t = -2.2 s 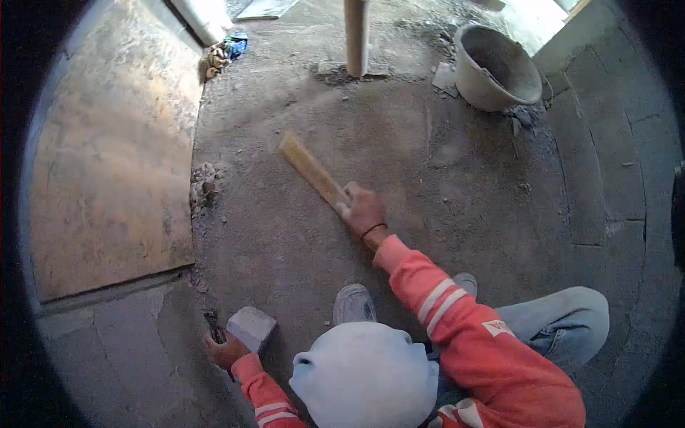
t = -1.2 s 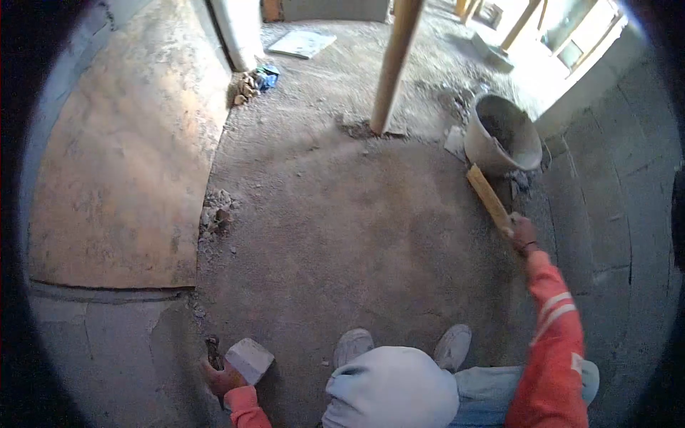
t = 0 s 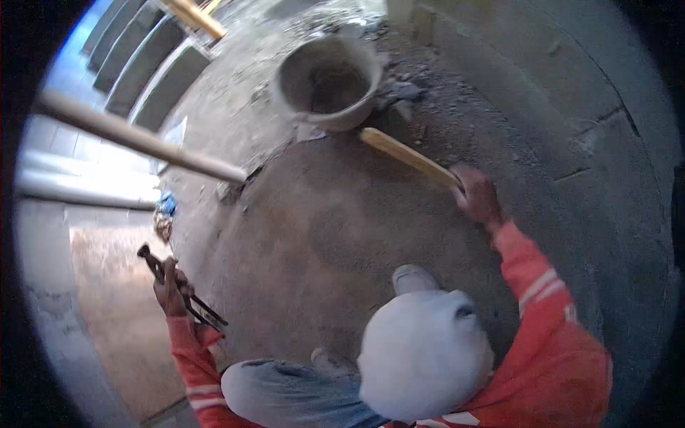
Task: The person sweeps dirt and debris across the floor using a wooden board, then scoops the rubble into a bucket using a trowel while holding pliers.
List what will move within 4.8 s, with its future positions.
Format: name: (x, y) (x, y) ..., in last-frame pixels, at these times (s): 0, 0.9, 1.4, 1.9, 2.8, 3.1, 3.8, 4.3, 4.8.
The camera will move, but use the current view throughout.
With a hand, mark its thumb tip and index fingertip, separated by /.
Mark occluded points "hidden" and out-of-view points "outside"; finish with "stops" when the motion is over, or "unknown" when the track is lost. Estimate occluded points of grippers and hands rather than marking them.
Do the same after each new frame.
wooden board: (428, 168) (471, 148) (444, 205) (380, 132) (278, 166) (244, 175) (296, 95) (343, 83) (355, 121)
grey plastic bucket: (327, 83) (328, 81) (261, 213) (207, 252) (201, 260) (204, 259) (217, 260) (256, 174) (253, 108)
metal pliers and chisel: (174, 284) (299, 132) (228, 269) (230, 301) (243, 304) (247, 305) (227, 265) (213, 228) (221, 167)
left hand: (169, 262)/(174, 266) (298, 106)/(301, 112) (218, 245)/(224, 247) (211, 291)/(213, 285) (207, 297)/(210, 293) (210, 298)/(214, 295) (216, 313)/(220, 312) (217, 216)/(217, 210) (217, 142)/(219, 147)
right hand: (458, 184)/(458, 173) (482, 174)/(483, 165) (475, 208)/(468, 200) (422, 136)/(418, 128) (316, 160)/(322, 148) (275, 166)/(280, 152) (320, 102)/(324, 96) (373, 104)/(377, 97) (378, 90)/(380, 89)

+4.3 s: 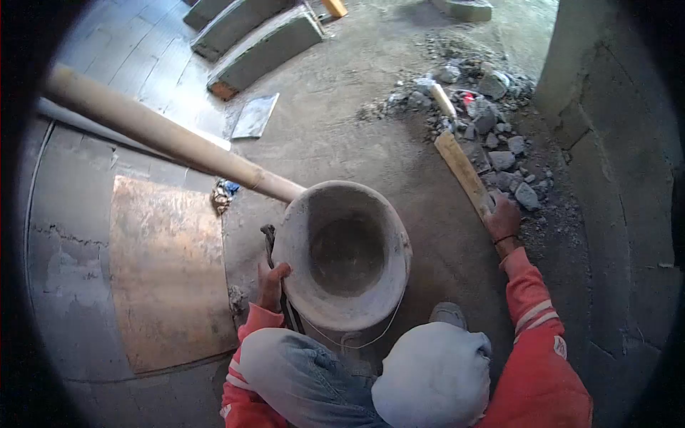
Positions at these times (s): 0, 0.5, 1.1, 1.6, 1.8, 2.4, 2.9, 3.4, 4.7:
wooden board: (474, 188) (510, 251) stops
grey plastic bucket: (342, 255) (365, 189) (363, 160) (369, 148) (370, 140) (376, 134) (377, 131) (409, 115) (396, 136)
trowel with wooden handle: (449, 118) (449, 118) (440, 115) (523, 145) (575, 230) (546, 255) (500, 166) (496, 87) (529, 121)
metal pliers and chisel: (277, 276) (306, 231) (324, 207) (304, 151) (301, 133) (317, 107) (317, 108) (363, 75) (394, 73)
pile of concrete rubble: (487, 131) (487, 131) (487, 131) (487, 131) (487, 131) (487, 131) (470, 118) (464, 102) (456, 115)
left hand: (285, 269)/(286, 255) (308, 198)/(309, 203) (323, 182)/(306, 176) (322, 148)/(310, 139) (323, 130)/(311, 122) (336, 110)/(328, 98) (338, 110)/(329, 94) (379, 84)/(367, 69) (403, 82)/(389, 73)
right hand: (488, 207)/(495, 198) (504, 212)/(505, 204) (440, 99)/(437, 109) (523, 167)/(535, 145) (569, 257)/(582, 245) (541, 280)/(547, 277) (497, 179)/(506, 174) (513, 121)/(515, 108) (532, 145)/(533, 137)

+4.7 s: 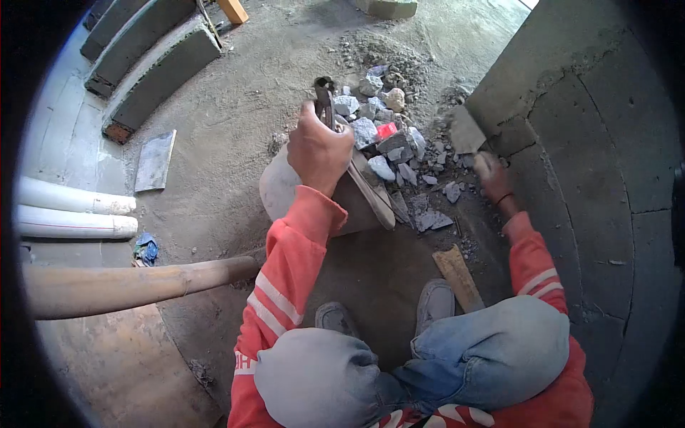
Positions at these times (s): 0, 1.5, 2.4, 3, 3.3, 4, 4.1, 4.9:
wooden board: (460, 280) (460, 280) (460, 280) (460, 280) (469, 281) (491, 246) (485, 238) (467, 159)
grey plastic bucket: (337, 198) (359, 189) (354, 201) (355, 193) (357, 192) (370, 195) (367, 192) (367, 184)
trowel with wooden handle: (470, 139) (504, 247) (398, 191) (520, 280) (524, 290) stops
metal pliers and chisel: (326, 112) (338, 121) (343, 120) (341, 120) (341, 122) (342, 130) (338, 127) (346, 129)
pile of concrete rubble: (391, 144) (391, 144) (374, 128) (373, 135) (373, 135) (373, 135) (373, 135) (391, 136)
left hand: (338, 125)/(319, 113) (357, 135)/(336, 121) (361, 136)/(339, 121) (361, 138)/(339, 122) (361, 138)/(339, 122) (362, 141)/(344, 121) (358, 139)/(339, 119) (364, 142)/(346, 126)
right hand: (475, 166)/(476, 156) (494, 274)/(499, 270) (418, 235)/(415, 211) (506, 305)/(516, 300) (473, 307)/(481, 296) (472, 266)/(475, 263) (471, 254)/(473, 250) (469, 172)/(469, 163)

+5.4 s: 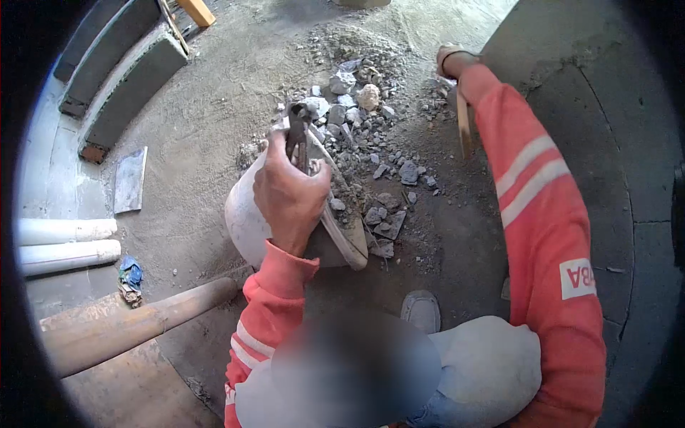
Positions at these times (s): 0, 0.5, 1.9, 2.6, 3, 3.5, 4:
wooden board: (463, 118) (477, 133) (361, 61) (404, 74) (434, 98) (419, 90) (433, 88)
grey plastic bucket: (305, 214) (278, 206) (306, 153) (295, 178) (284, 170) (283, 164) (276, 171)
metal pliers and chisel: (298, 144) (297, 137) (296, 126) (299, 128) stops
pile of concrete rubble: (364, 134) (364, 134) (358, 130) (368, 154) stops
left hand: (318, 160)/(294, 140) (313, 157)/(287, 136) (315, 138)/(298, 122) stops
right hand: (447, 67)/(447, 64) (456, 95)/(457, 86) (380, 70)/(368, 65) (413, 88)/(419, 85) (437, 65)/(440, 66) (428, 68)/(428, 69) (425, 62)/(430, 66)

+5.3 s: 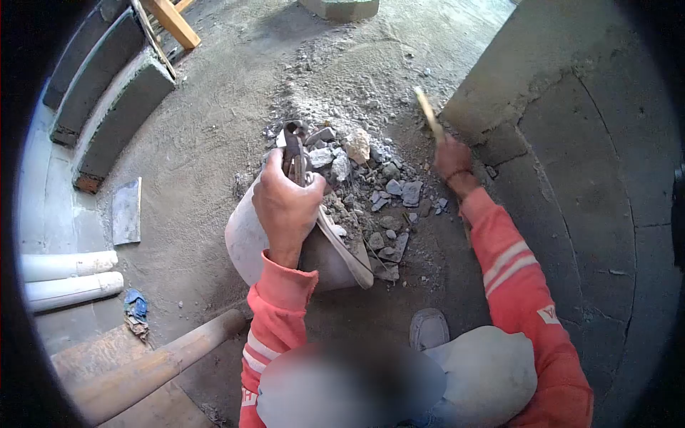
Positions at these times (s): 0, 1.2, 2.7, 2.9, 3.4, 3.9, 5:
wooden board: (439, 133) (425, 99) (317, 109) (344, 74) (310, 51) (292, 112) (364, 165)
grey plastic bucket: (305, 230) (280, 191) (279, 221) (263, 223) (250, 201) (256, 218) (260, 272)
metal pliers and chisel: (294, 158) (292, 159) (292, 163) (299, 166) (297, 153) (294, 160) (181, 275)
pile of concrete rubble: (369, 182) (369, 182) (358, 175) (362, 160) (362, 160) (353, 159) (371, 226)
left hand: (316, 174)/(294, 159) (309, 172)/(288, 156) (310, 174)/(287, 155) (311, 182)/(289, 162) (305, 170)/(285, 150) (303, 178)/(286, 158) (207, 273)/(182, 248)
right hand: (443, 148)/(443, 132) (420, 67)/(421, 71) (346, 111)/(326, 105) (365, 86)/(361, 84) (326, 59)/(318, 53) (309, 111)/(288, 108) (398, 186)/(389, 176)

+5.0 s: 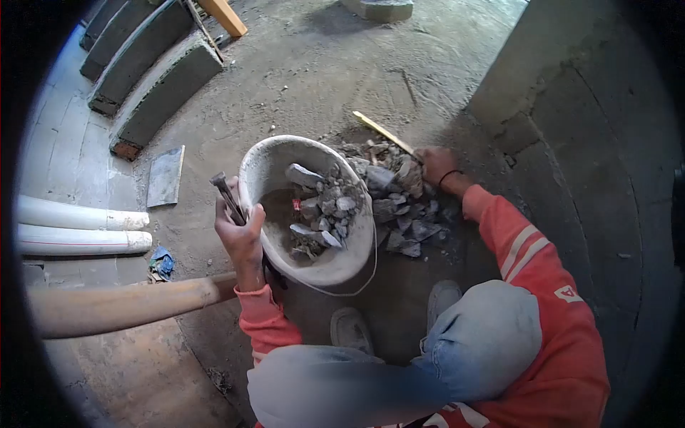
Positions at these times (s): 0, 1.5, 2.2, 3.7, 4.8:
grey plastic bucket: (306, 211) (314, 211) (328, 210) (302, 209) (300, 212)
trowel with wooden handle: hidden (496, 248) (430, 211) (411, 198) (474, 211)
metal pliers and chisel: (233, 205) (239, 198) (269, 182) (238, 190) (227, 206)
pile of concrete rubble: (401, 198) (422, 209) (410, 200) (389, 174) (394, 193)
left hand: (258, 206)/(238, 183) (266, 199)/(254, 178) (294, 190)/(278, 184) (258, 197)/(248, 195) (252, 204)/(238, 186)
right hand: (427, 161)/(419, 153) (506, 275)/(509, 265) (439, 237)/(445, 225) (419, 220)/(420, 204) (479, 247)/(482, 232)

